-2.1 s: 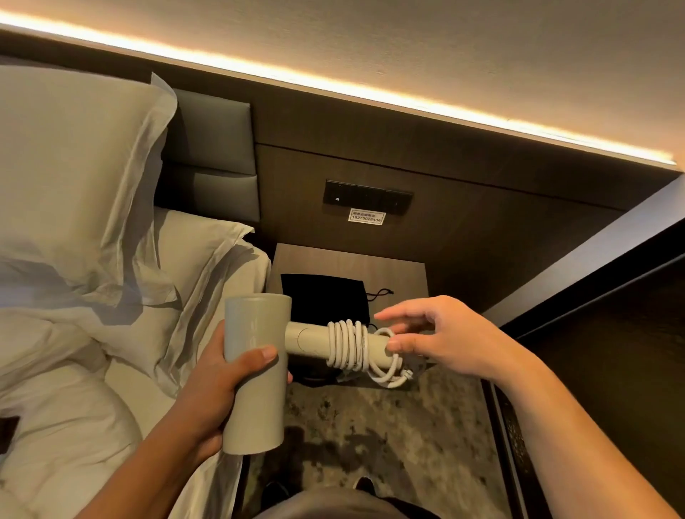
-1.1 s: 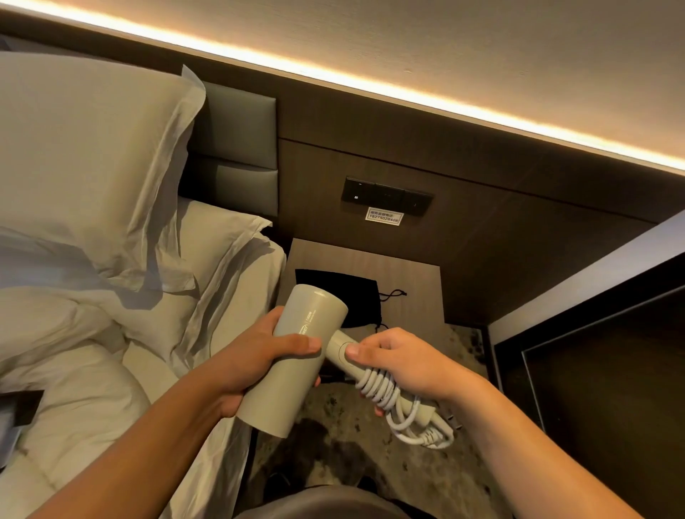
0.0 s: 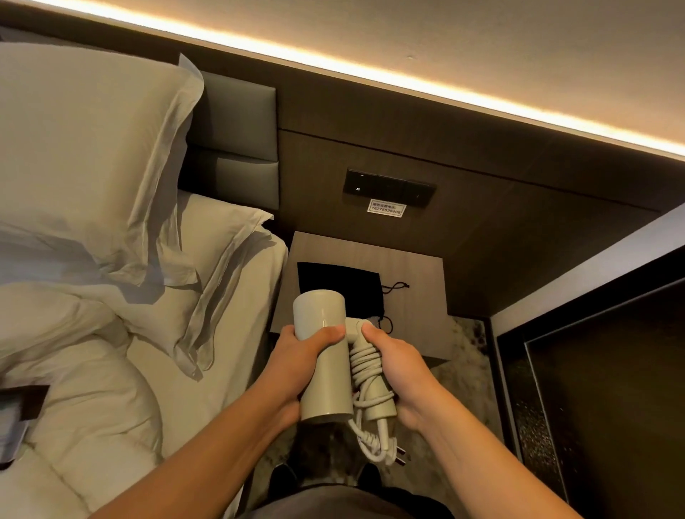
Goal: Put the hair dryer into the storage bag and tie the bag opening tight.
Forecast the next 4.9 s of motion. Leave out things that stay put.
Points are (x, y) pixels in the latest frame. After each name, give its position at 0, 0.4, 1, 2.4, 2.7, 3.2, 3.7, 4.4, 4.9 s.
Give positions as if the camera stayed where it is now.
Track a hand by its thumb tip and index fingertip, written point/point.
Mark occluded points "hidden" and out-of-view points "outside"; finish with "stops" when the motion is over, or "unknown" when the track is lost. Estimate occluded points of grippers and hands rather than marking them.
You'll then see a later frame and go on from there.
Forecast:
white hair dryer with cord: (337, 361) (371, 361) (435, 332) (451, 322) (463, 306) (497, 267) (476, 255) (442, 253) (396, 247)
black drawstring storage bag: (345, 288) (345, 288) (345, 288) (371, 294) (389, 310) (401, 340) (383, 334) (383, 315) (369, 345)
left hand: (345, 334)/(326, 329) (386, 338)/(364, 332) (397, 291)/(397, 309) (362, 294)/(364, 299) (372, 285)/(374, 284) (386, 329)/(411, 297) (373, 285)/(399, 243) (397, 283)/(406, 217) (404, 287)/(380, 231)
right hand: (361, 327)/(344, 345) (392, 332)/(374, 349) (455, 321)/(440, 327) (473, 313)/(456, 319) (494, 300)/(468, 302) (549, 274)/(517, 258) (553, 248)/(492, 237) (496, 248)/(455, 251) (442, 254)/(403, 257)

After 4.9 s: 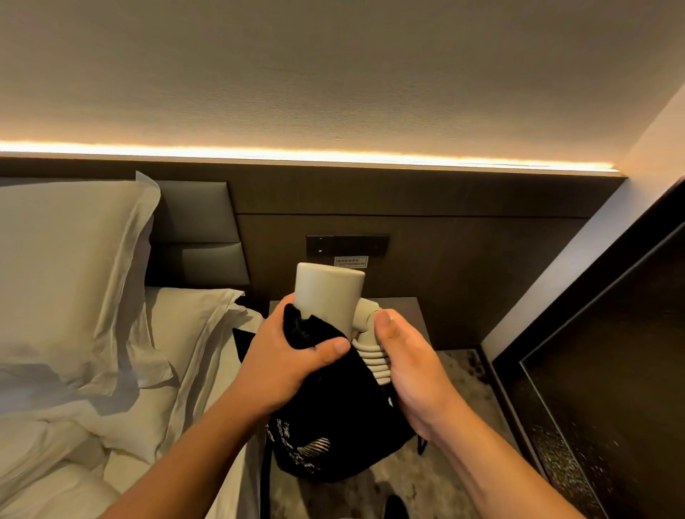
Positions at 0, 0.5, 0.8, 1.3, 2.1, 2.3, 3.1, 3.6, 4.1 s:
white hair dryer with cord: (336, 310) (294, 304) (311, 317) (323, 334) hidden hidden hidden hidden hidden
black drawstring storage bag: (334, 407) (309, 395) (324, 392) (317, 380) (332, 396) (331, 393) (339, 397) (338, 413) (338, 450)
left hand: (345, 347)/(323, 298) (301, 337)/(282, 306) (311, 352)/(299, 315) (259, 306)/(290, 288) (252, 325)/(279, 319) (241, 325)/(281, 324) (200, 284)/(236, 325) (220, 301)/(247, 341) (255, 289)/(279, 331)
right hand: (372, 309)/(348, 316) (365, 380)/(365, 406) (374, 325)/(373, 356) (363, 310)/(361, 343) (392, 322)/(369, 339) (398, 318)/(372, 328) (424, 346)/(414, 378) (424, 360)/(415, 386) (368, 423)/(389, 429)

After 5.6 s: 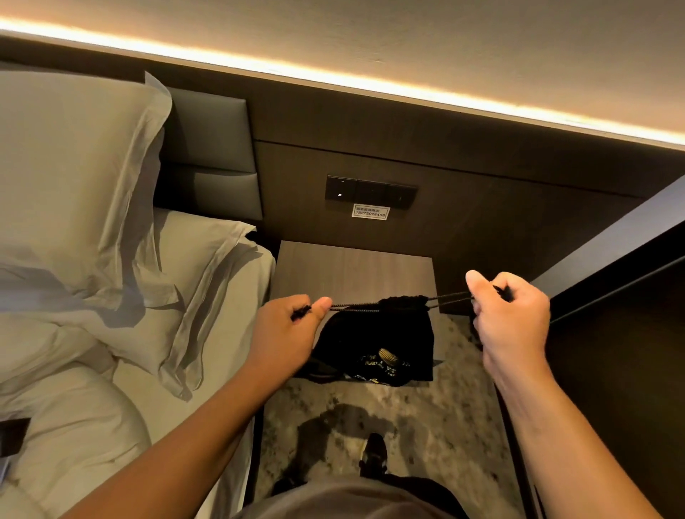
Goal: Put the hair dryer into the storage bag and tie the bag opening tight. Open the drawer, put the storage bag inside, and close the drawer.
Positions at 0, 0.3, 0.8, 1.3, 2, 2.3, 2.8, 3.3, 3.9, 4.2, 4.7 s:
black drawstring storage bag: (375, 342) (366, 348) (367, 346) (365, 367) (360, 380) (377, 358) (405, 329) (393, 298) (364, 302) (359, 300) (367, 302)
left hand: (324, 298)/(299, 330) (313, 305)/(293, 331) (358, 409)/(341, 319) (343, 360)/(340, 325) (341, 344)/(344, 345) (370, 329)/(376, 341) (394, 320)/(385, 322) (379, 285)/(368, 286) (355, 293)/(353, 298) (349, 292)/(340, 293) (360, 298)/(348, 279)
right hand: (472, 272)/(480, 308) (415, 272)/(428, 315) (428, 216)/(443, 257) (449, 263)/(443, 286) (381, 352)/(367, 338) (377, 363)/(366, 338) (414, 339)/(401, 320) (435, 307)/(440, 281) (394, 343)/(406, 313) (394, 343)/(406, 312) (407, 341)/(424, 319)

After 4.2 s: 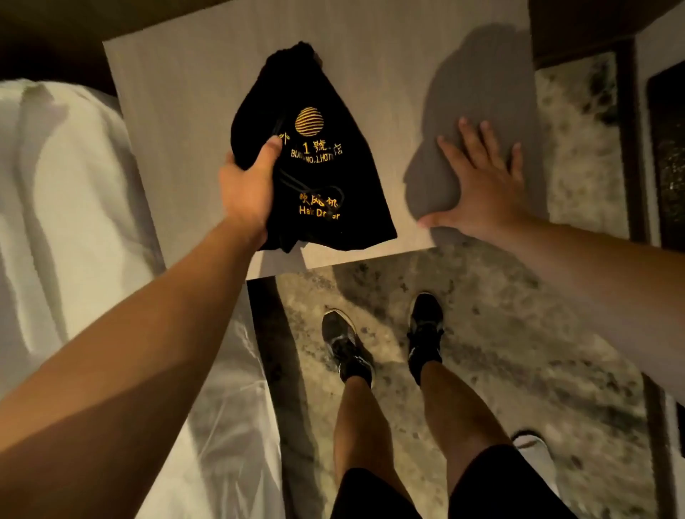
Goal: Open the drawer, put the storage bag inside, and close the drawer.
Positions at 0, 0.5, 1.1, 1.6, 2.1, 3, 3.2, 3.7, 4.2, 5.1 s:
black drawstring storage bag: (308, 155) (318, 167) (318, 167) (318, 167) (318, 167) (318, 167) (318, 167) (314, 165) (356, 266) (373, 320)
wooden nightstand drawer: hidden hidden hidden (437, 274) (409, 310) (368, 343) stops
left hand: (280, 142)/(269, 146) (303, 156)/(254, 112) (452, 202)/(447, 160) (450, 203)/(448, 157) (447, 203)/(446, 157) (440, 192)/(439, 143) (349, 128)/(315, 70) (314, 161)/(263, 145) (360, 271)/(313, 234) (378, 309)/(339, 277)
right hand: (418, 224)/(443, 135) (448, 210)/(490, 140) (513, 212)/(513, 219) (505, 277)/(531, 275) (493, 357)/(485, 358) (469, 346)/(460, 360) (442, 232)/(434, 240) (428, 181)/(439, 137) stops

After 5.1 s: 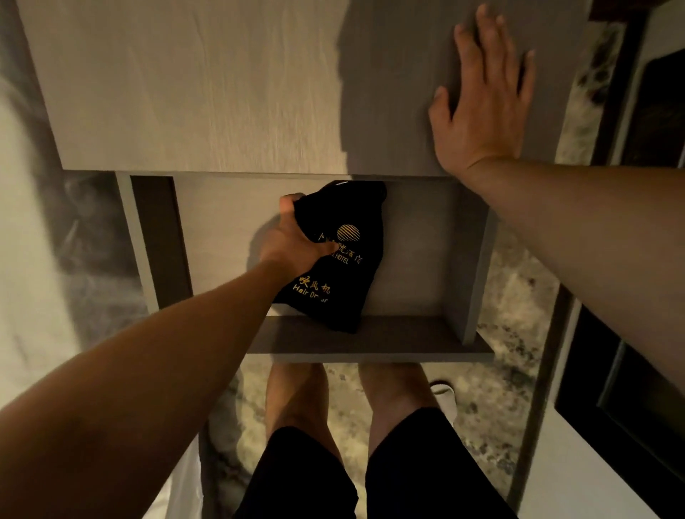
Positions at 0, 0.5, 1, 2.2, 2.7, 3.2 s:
wooden nightstand drawer: (316, 268) (316, 268) (322, 276) (333, 239) (341, 192) hidden
left hand: (342, 242)/(301, 199) (328, 245)/(280, 196) (335, 151)/(324, 120) (339, 113)/(343, 60) stops
right hand: (443, 88)/(470, 24) (446, 98)/(466, 40) (441, 336)/(459, 332) (435, 270)/(429, 271) (461, 174)/(444, 194) (450, 147)/(443, 163)

